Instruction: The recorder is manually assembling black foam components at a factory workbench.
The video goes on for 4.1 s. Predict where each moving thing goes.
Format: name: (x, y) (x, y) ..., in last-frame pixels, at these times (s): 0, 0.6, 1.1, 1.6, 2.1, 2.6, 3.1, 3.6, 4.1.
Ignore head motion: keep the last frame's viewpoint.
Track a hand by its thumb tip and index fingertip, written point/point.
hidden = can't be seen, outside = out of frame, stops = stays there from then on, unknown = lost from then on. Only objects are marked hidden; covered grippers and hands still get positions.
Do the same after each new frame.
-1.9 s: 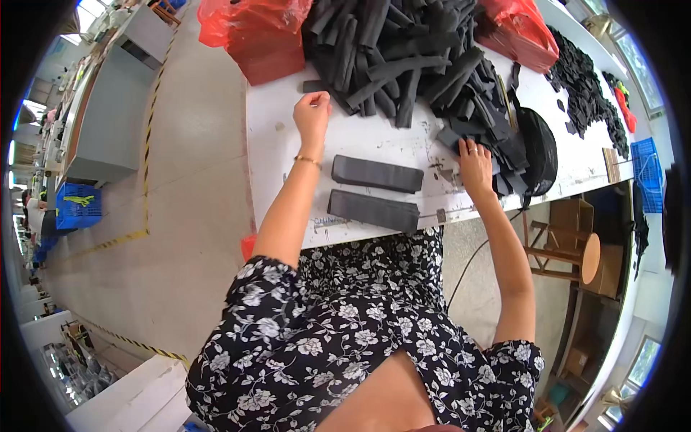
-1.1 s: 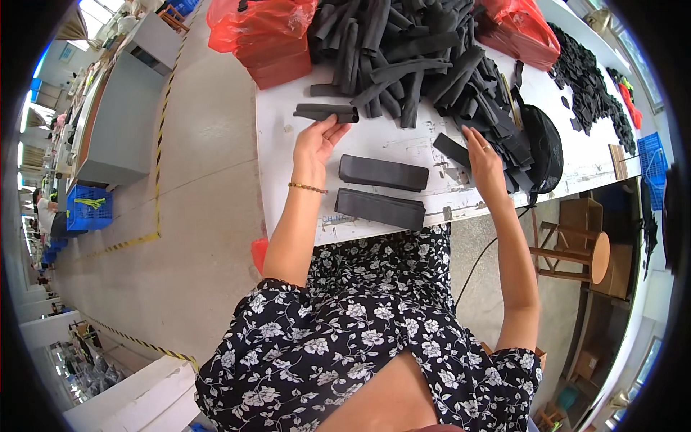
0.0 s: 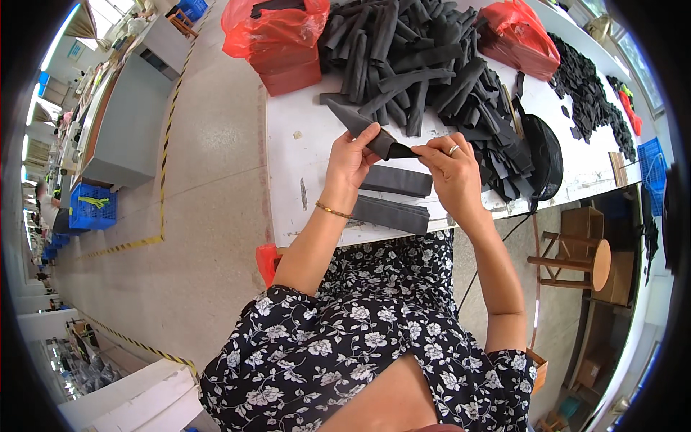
black fabric sleeve: (362, 129) (354, 123) (358, 119) (367, 126) (355, 129) (367, 136) (379, 145) (383, 154) (374, 137)
flat black insert strip: (408, 151) (411, 146) (415, 144) (418, 167) (410, 167) hidden hidden hidden hidden
left hand: (374, 124)/(374, 127) (380, 121)/(371, 119) (402, 127)/(386, 119) (408, 135)/(423, 132) (391, 133)/(407, 133) (384, 127)/(406, 121) (353, 126)/(377, 122) (345, 138)/(348, 130) (327, 130)/(328, 128)
right hand: (425, 160)/(417, 150) (434, 162)/(427, 144) (434, 161)/(430, 141) (417, 175)/(421, 155) (417, 183)/(421, 165) (428, 176)/(430, 169) (432, 179)/(431, 172) (438, 187)/(436, 182) (483, 148)/(482, 139)

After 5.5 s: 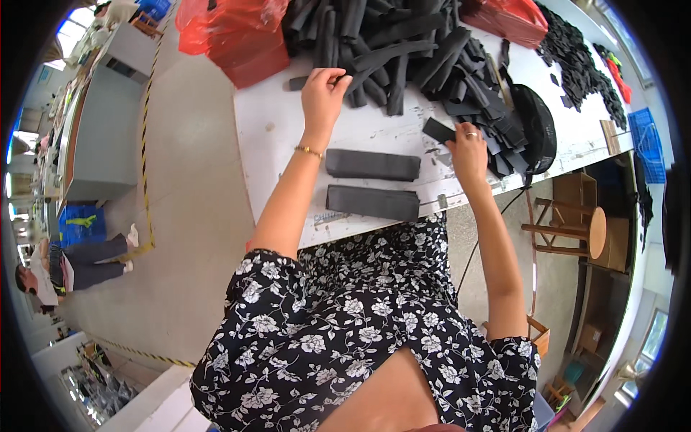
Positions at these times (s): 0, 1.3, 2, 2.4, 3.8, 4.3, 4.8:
black fabric sleeve: (385, 56) (351, 94) (357, 103) (324, 107) (350, 128) (348, 133) (353, 127)
flat black insert strip: (443, 133) (443, 124) (418, 124) (411, 147) hidden hidden hidden
left hand: (349, 77)/(342, 72) (364, 98)/(368, 85) (375, 104)/(377, 92) (383, 109)/(380, 84) (369, 118)/(396, 112) (374, 125)/(398, 121) (374, 115)/(400, 109)
right hand: (452, 140)/(457, 129) (448, 142)/(450, 115) (443, 143)/(433, 125) (404, 157)/(414, 125) (425, 161)/(427, 155) (418, 156)/(419, 153) (407, 142)/(412, 139)

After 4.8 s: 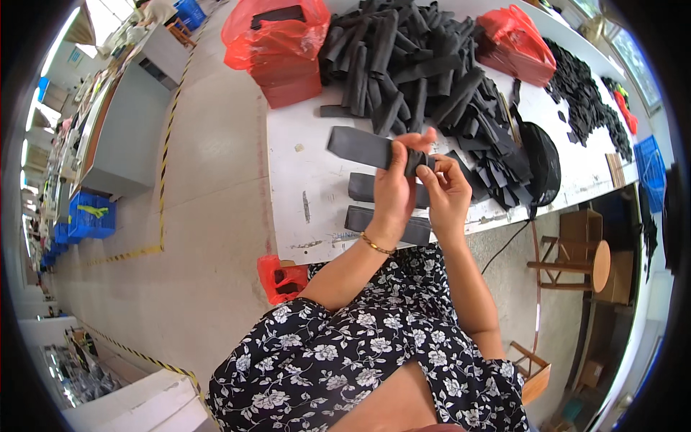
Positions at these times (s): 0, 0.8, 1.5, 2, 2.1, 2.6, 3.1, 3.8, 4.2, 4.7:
black fabric sleeve: (378, 151) (398, 167) (386, 222) stops
black fabric sleeve: (390, 114) (390, 114) (390, 114) (390, 114) (394, 127) (417, 131) (393, 139) (404, 142) (408, 144) (403, 136)
flat black insert strip: hidden (456, 168) (456, 168) (452, 163) (453, 165) (440, 152) (440, 156) (448, 161) (425, 165) (433, 160)
left hand: (396, 143)/(419, 139) (354, 151)/(363, 146) (355, 214)/(347, 212) (362, 132)/(358, 134) (376, 135)/(373, 139) (390, 139)/(393, 131) (361, 125)/(386, 124) (378, 134)/(387, 132) (384, 135)/(392, 134) (401, 146)/(388, 127)
right hand: (422, 169)/(427, 167) (450, 169)/(445, 173) (422, 224)/(428, 224) (451, 177)/(461, 164) (455, 181)/(458, 173) (429, 155)/(434, 150) (435, 163)/(441, 161) (441, 176)/(445, 154) (431, 175)/(426, 162) (425, 171)/(428, 146)

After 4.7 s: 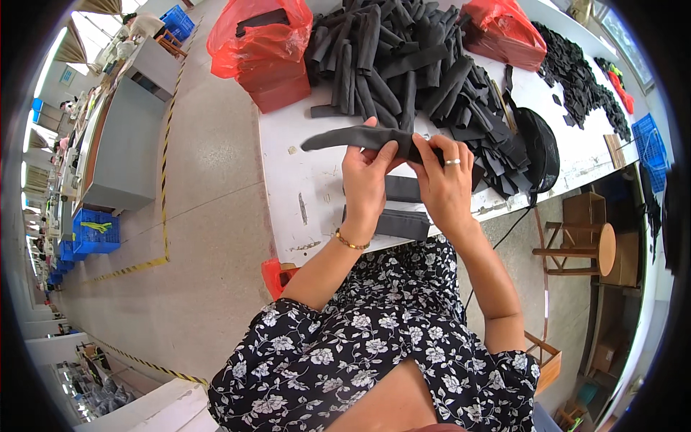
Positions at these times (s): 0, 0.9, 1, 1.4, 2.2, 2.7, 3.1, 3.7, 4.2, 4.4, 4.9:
black fabric sleeve: (358, 137) (354, 146) (357, 149) (354, 154) (344, 149) (378, 165) (379, 167) (399, 161) (398, 183) (384, 184) (381, 214)
left hand: (391, 142)/(377, 122) (386, 136)/(406, 128) (371, 127)/(390, 118) (378, 135)/(399, 129) (353, 132)/(383, 115) (329, 151)/(337, 141) (329, 148)/(335, 140) (346, 144)/(350, 140) (355, 160)/(362, 155) (359, 163)/(366, 158) (344, 191)/(344, 187)
right hand: (417, 165)/(418, 139) (423, 177)/(426, 170) (430, 175)/(433, 171) (431, 173)/(436, 170) (422, 164)/(429, 152) (431, 168)/(439, 162) (430, 172)/(434, 167) (433, 166)/(438, 161) (411, 189)/(417, 166) (407, 189)/(408, 182) (422, 210)/(420, 204)

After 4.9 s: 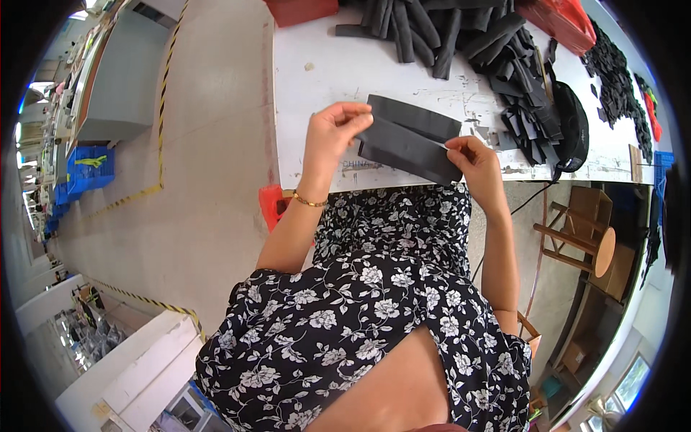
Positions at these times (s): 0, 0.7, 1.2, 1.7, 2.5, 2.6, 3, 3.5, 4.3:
black fabric sleeve: hidden (365, 10) outside (376, 24) (413, 84) (425, 94) (492, 111) (470, 100) (455, 98)
black fabric sleeve: hidden hidden hidden (520, 72) (496, 90) stops
left hand: (369, 115)/(368, 111) (345, 31)/(344, 29) (371, 9)/(361, 7) (377, 20)/(373, 20) (418, 82)/(417, 80) (427, 93)/(427, 88) (499, 132)/(506, 128) (467, 90)/(471, 85) (471, 101)/(465, 90)
right hand: (450, 152)/(448, 146) (507, 127)/(508, 124) (530, 137)/(530, 135) (519, 93)/(528, 87) (518, 131)/(523, 114) (528, 132)/(532, 122) (504, 160)/(508, 153) (511, 158)/(528, 161) (508, 155)/(511, 143)

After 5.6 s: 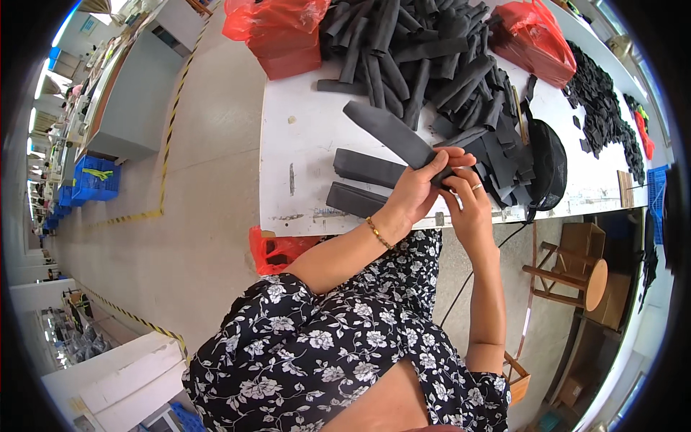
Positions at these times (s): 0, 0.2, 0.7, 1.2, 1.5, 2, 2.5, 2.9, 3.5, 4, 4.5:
black fabric sleeve: (397, 140) (405, 147) (407, 148) (416, 148) (413, 157) (412, 157) (416, 152) (414, 160) (375, 173) (365, 171) (365, 171)
black fabric sleeve: (460, 138) (460, 138) (460, 138) (460, 138) (460, 138) (460, 138) (460, 138) (460, 138) (460, 138) (458, 116) (447, 116)
left hand: (441, 148)/(457, 147) (414, 123)/(431, 120) (427, 138)/(445, 136) (387, 124)/(398, 118) (385, 134)/(389, 129) (385, 133)/(393, 130) (365, 126)/(374, 124) (371, 134)/(378, 132) (345, 155)/(332, 151) (455, 135)/(452, 138) (440, 130)/(440, 126)
right hand: (444, 191)/(450, 181) (460, 189)/(463, 183) (456, 187)/(460, 182) (460, 190)/(462, 183) (459, 202)/(460, 192) (457, 204)/(456, 194) (465, 176)/(468, 175) (457, 167)/(452, 169) (418, 180)/(429, 172) (488, 161)/(496, 152) (520, 158)/(522, 156)

